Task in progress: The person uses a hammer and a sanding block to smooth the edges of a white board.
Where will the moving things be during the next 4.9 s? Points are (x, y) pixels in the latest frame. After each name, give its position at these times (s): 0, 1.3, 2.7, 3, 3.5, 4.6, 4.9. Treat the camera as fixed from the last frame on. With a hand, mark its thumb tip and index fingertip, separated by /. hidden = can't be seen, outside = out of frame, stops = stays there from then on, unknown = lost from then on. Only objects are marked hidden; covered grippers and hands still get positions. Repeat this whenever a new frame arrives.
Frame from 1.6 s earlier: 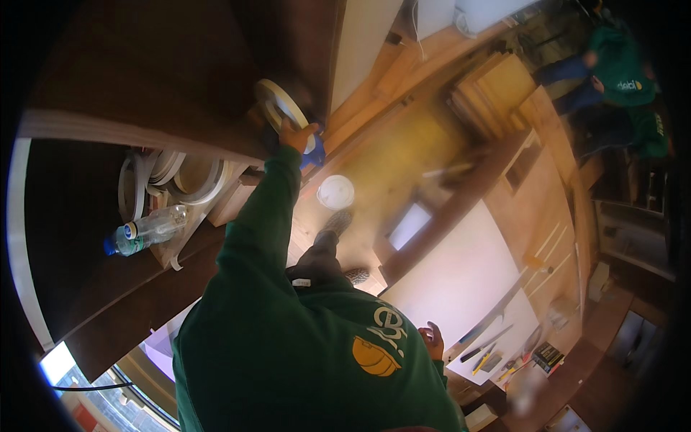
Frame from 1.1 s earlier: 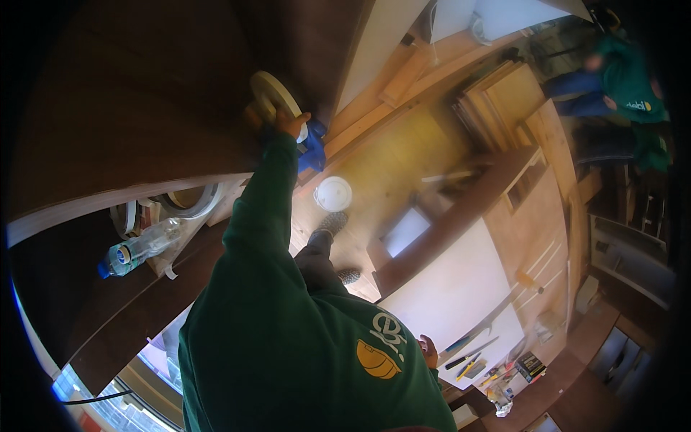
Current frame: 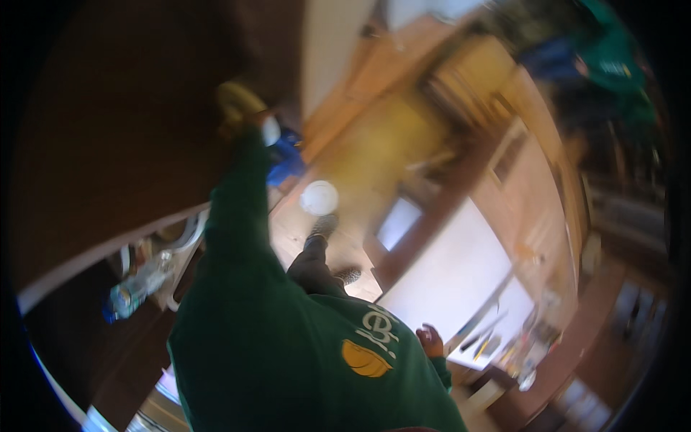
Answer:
roll of masking tape: (244, 107) (273, 173) stops
large white board: (448, 272) (448, 272) (448, 272) (449, 268) (462, 285) (515, 269) (513, 267)
left hand: (266, 114)/(256, 117) (302, 219)/(307, 205) (392, 292)/(392, 288) (396, 296)/(395, 292) (409, 306)/(408, 302) (520, 286)/(509, 281) (522, 287)/(510, 278)
right hand: (415, 329)/(422, 323) (383, 340)/(389, 339) (421, 367)/(420, 365) (421, 361)/(420, 359) (428, 351)/(425, 348) (397, 344)/(399, 342) (399, 347)/(398, 348)

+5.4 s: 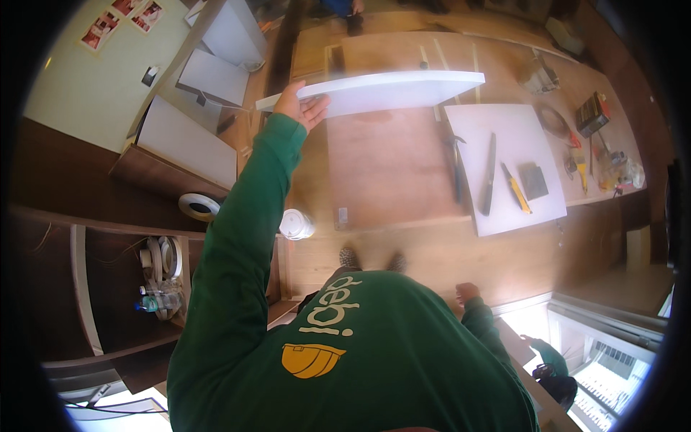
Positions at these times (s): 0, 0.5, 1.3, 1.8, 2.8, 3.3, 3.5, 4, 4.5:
large white board: (376, 94) (360, 96) (364, 89) (378, 75) (366, 68) (352, 69) (349, 71) (351, 76) (347, 69)
left hand: (291, 89)/(301, 98) (287, 75)/(302, 90) (282, 65)/(307, 84) (285, 64)/(305, 83) (298, 37)/(302, 31) (298, 37)/(300, 32) (287, 40)/(287, 39) (250, 66)/(254, 58) (258, 56)/(255, 53)
right hand: (445, 286)/(447, 291) (446, 275)/(445, 278) (400, 125)/(403, 109) (305, 48)/(318, 49) (472, 41)/(488, 44) (345, 30)/(351, 13) (342, 34)/(348, 17) (347, 37)/(350, 18) (351, 38)/(355, 19)

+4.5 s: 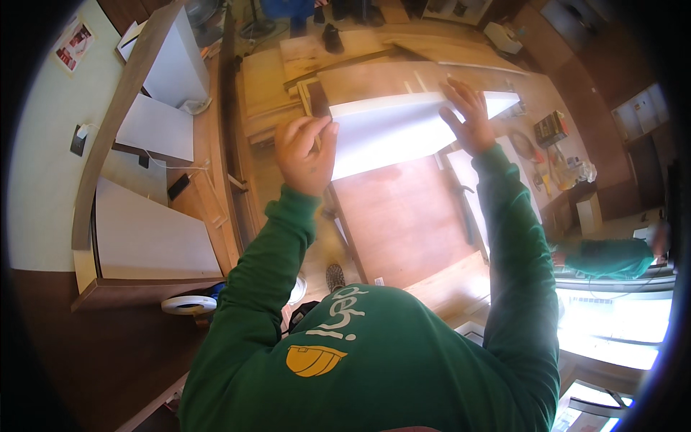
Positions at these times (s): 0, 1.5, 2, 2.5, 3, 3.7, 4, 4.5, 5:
large white board: (399, 130) (406, 131) (422, 133) (426, 134) (435, 126) (423, 129) (389, 120) (393, 128) (406, 123)
left hand: (333, 126)/(326, 119) (335, 121)/(324, 102) (392, 103)/(393, 86) (402, 103)/(396, 92) (390, 102)/(378, 93) (485, 99)/(470, 93) (515, 100)/(500, 82) (240, 172)/(238, 174) (325, 102)/(306, 101)
right hand: (441, 110)/(442, 84) (438, 107)/(438, 83) (435, 102)/(435, 81) (431, 100)/(436, 86) (493, 97)/(495, 91) (477, 100)/(472, 89) (476, 100)/(471, 92) (486, 103)/(477, 96) (492, 91)/(482, 87)

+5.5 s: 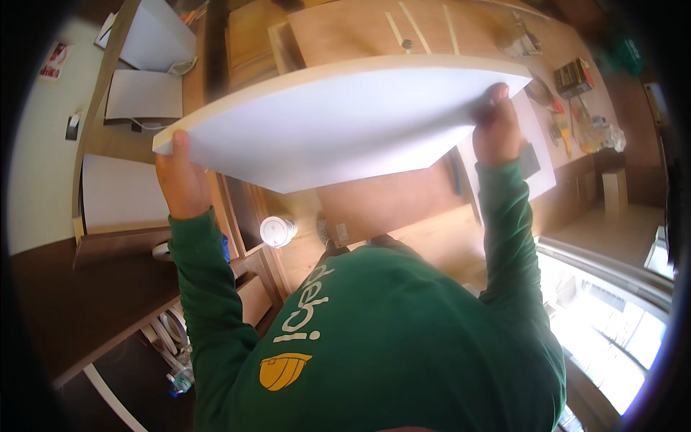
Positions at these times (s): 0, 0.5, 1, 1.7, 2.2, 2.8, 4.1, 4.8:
large white board: (340, 124) (357, 140) (368, 143) (394, 154) (352, 135) (346, 142) (340, 181) (307, 199)
left hand: (174, 134)/(182, 119) (195, 134)/(201, 119) (211, 130)/(207, 116) (384, 127)/(386, 107) (512, 137)/(502, 131) (496, 140)/(484, 130) (209, 178)/(204, 156) (211, 180)/(207, 159)
right hand: (504, 85)/(485, 81) (511, 131)/(501, 119) (505, 144)/(498, 129) (519, 146)/(496, 132) (512, 144)/(493, 128) (539, 143)/(525, 125) (541, 162)/(543, 146) (346, 185)/(356, 156)

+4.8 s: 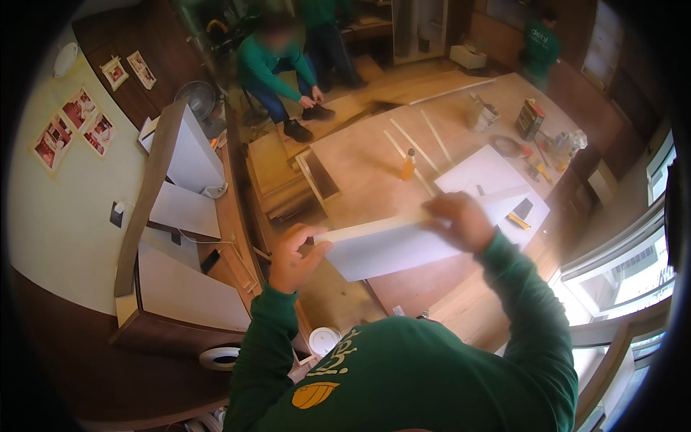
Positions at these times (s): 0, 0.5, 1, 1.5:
large white board: (405, 242) (429, 231) stops
right hand: (426, 227)/(427, 209) (338, 249)/(333, 233) (335, 248)/(330, 236) (354, 240)/(355, 230)

